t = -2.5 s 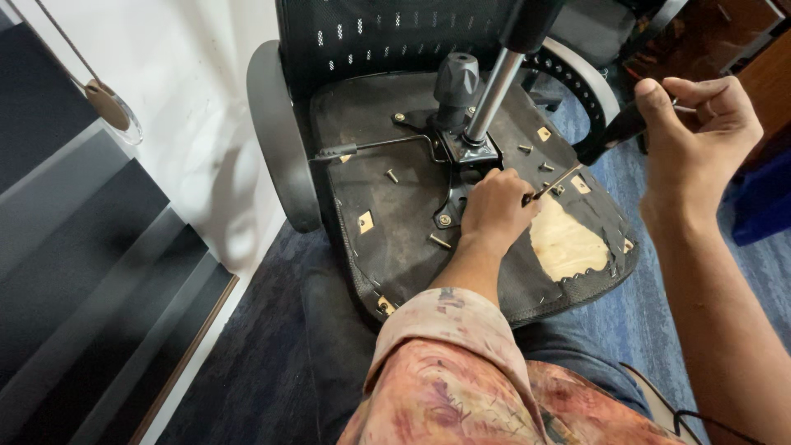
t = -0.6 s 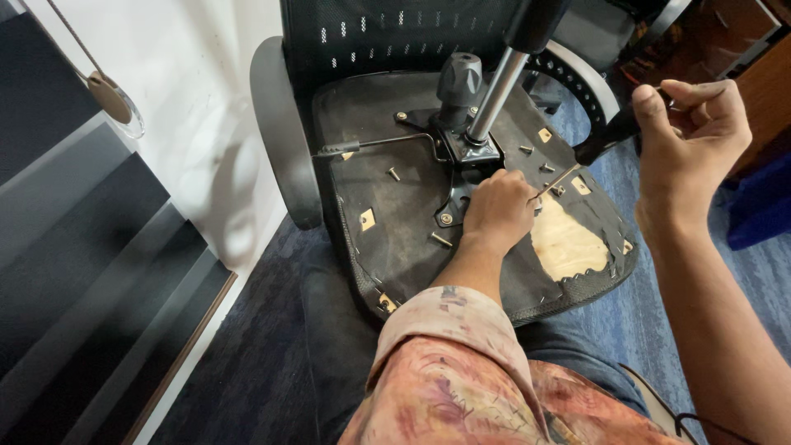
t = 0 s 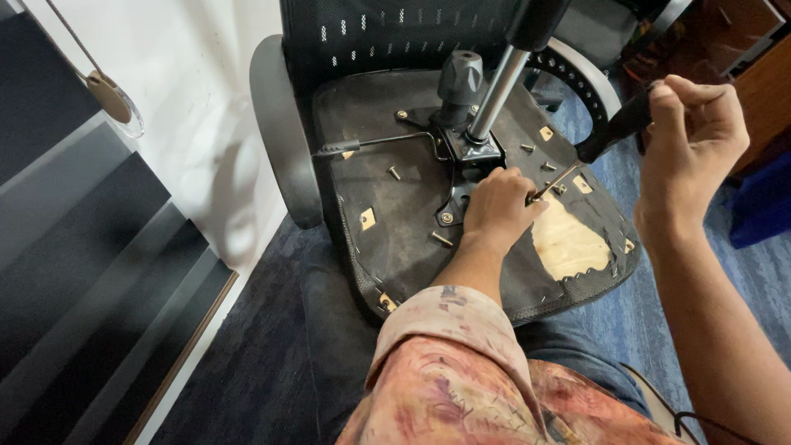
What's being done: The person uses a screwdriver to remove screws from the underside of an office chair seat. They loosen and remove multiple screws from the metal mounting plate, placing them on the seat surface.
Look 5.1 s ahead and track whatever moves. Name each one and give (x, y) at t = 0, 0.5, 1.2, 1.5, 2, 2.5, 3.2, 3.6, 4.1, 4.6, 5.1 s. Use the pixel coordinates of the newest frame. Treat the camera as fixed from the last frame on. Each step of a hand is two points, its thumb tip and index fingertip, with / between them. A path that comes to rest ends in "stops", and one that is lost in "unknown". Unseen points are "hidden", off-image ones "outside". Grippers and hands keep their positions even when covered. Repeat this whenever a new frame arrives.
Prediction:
right hand: (662, 92)/(669, 98) (672, 87)/(682, 92) (654, 95)/(680, 102) (652, 90)/(670, 94) (639, 92)/(676, 99) (652, 71)/(668, 87) (639, 85)/(657, 76) (647, 86)/(666, 83) (650, 85)/(659, 85) (651, 82)/(664, 81) (639, 79)/(647, 76)

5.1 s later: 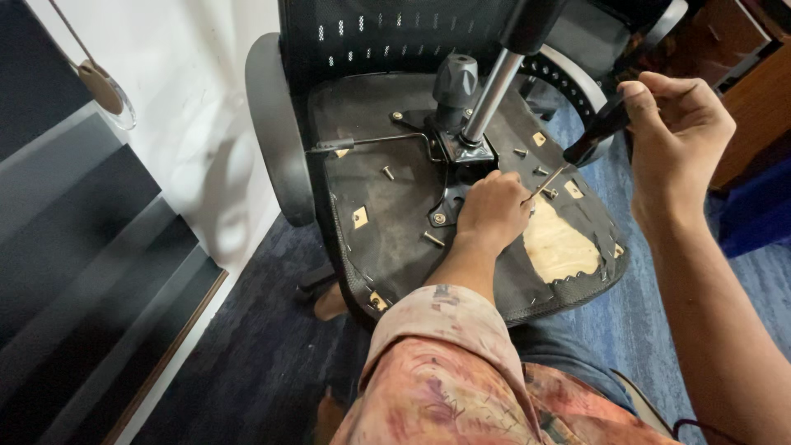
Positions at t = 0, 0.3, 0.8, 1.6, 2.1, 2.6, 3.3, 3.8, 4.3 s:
left hand: (532, 200)/(523, 204) (535, 202)/(526, 202) (531, 204)/(518, 203) (532, 203)/(522, 203) (534, 205)/(522, 203) (538, 205)/(526, 202) (531, 203)/(523, 203) (541, 195)/(535, 187) (532, 201)/(531, 196)
right hand: (633, 86)/(641, 84) (621, 85)/(636, 90) (635, 82)/(639, 86) (617, 92)/(634, 77) (628, 100)/(640, 88) (646, 99)/(653, 98) (630, 81)/(649, 86) (645, 92)/(645, 92) (637, 93)/(644, 91)

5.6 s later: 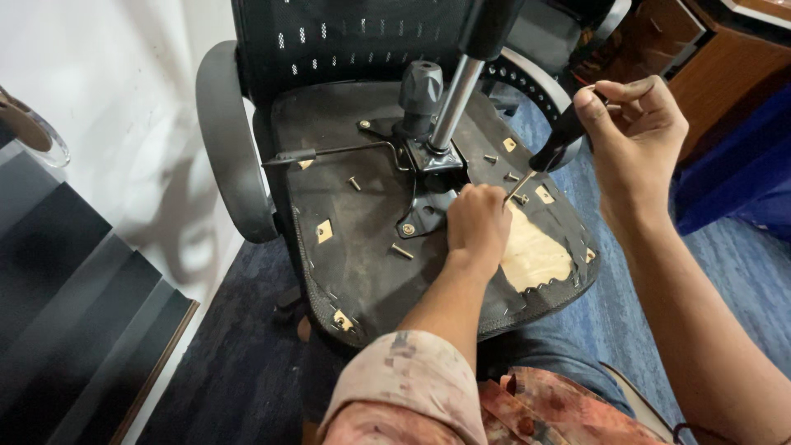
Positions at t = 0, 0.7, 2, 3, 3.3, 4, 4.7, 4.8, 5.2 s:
right hand: (582, 89)/(600, 92) (597, 111)/(607, 103) (595, 110)/(603, 108) (591, 103)/(602, 97) (603, 113)/(607, 109) (592, 97)/(611, 103) (592, 103)/(599, 99) (592, 116)/(604, 110) (587, 116)/(599, 103)

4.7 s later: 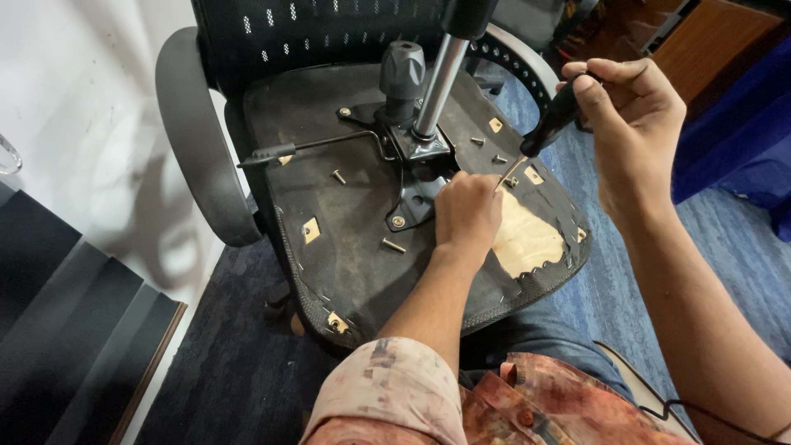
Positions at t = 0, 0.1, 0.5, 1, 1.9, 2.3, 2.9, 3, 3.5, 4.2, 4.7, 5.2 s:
right hand: (584, 76)/(592, 71) (585, 90)/(598, 82) (580, 90)/(592, 75) (564, 86)/(589, 70) (564, 90)/(582, 63) (574, 81)/(580, 60) (577, 88)/(607, 72) (581, 85)/(601, 61) (562, 80)/(584, 65) (567, 84)/(583, 56) (568, 78)/(595, 63) (569, 82)/(586, 54)

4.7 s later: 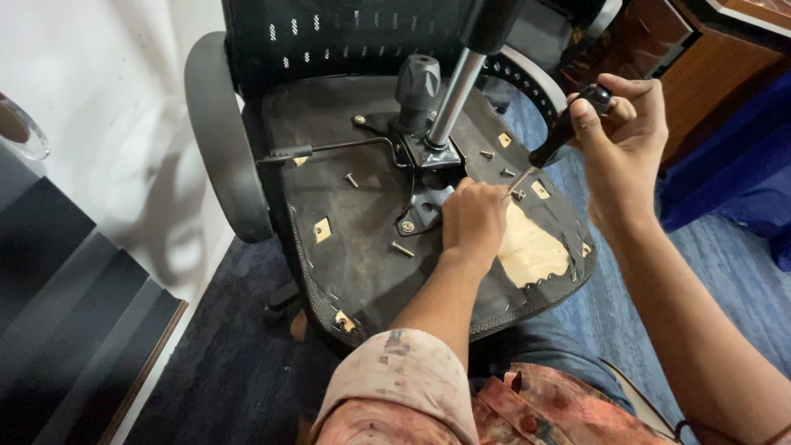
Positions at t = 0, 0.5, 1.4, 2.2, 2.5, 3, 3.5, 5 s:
left hand: (507, 198)/(504, 204) (513, 197)/(507, 201) (510, 198)/(504, 205) (522, 187)/(513, 194) (519, 187)/(516, 189) (510, 190)/(505, 188) (511, 189)/(508, 188) (489, 200)/(500, 195)
right hand: (575, 100)/(601, 88) (576, 104)/(593, 80) (574, 101)/(596, 85) (575, 101)/(596, 85) (574, 102)/(598, 85) (561, 99)/(577, 79) (564, 91)/(575, 83) (576, 90)/(579, 85)

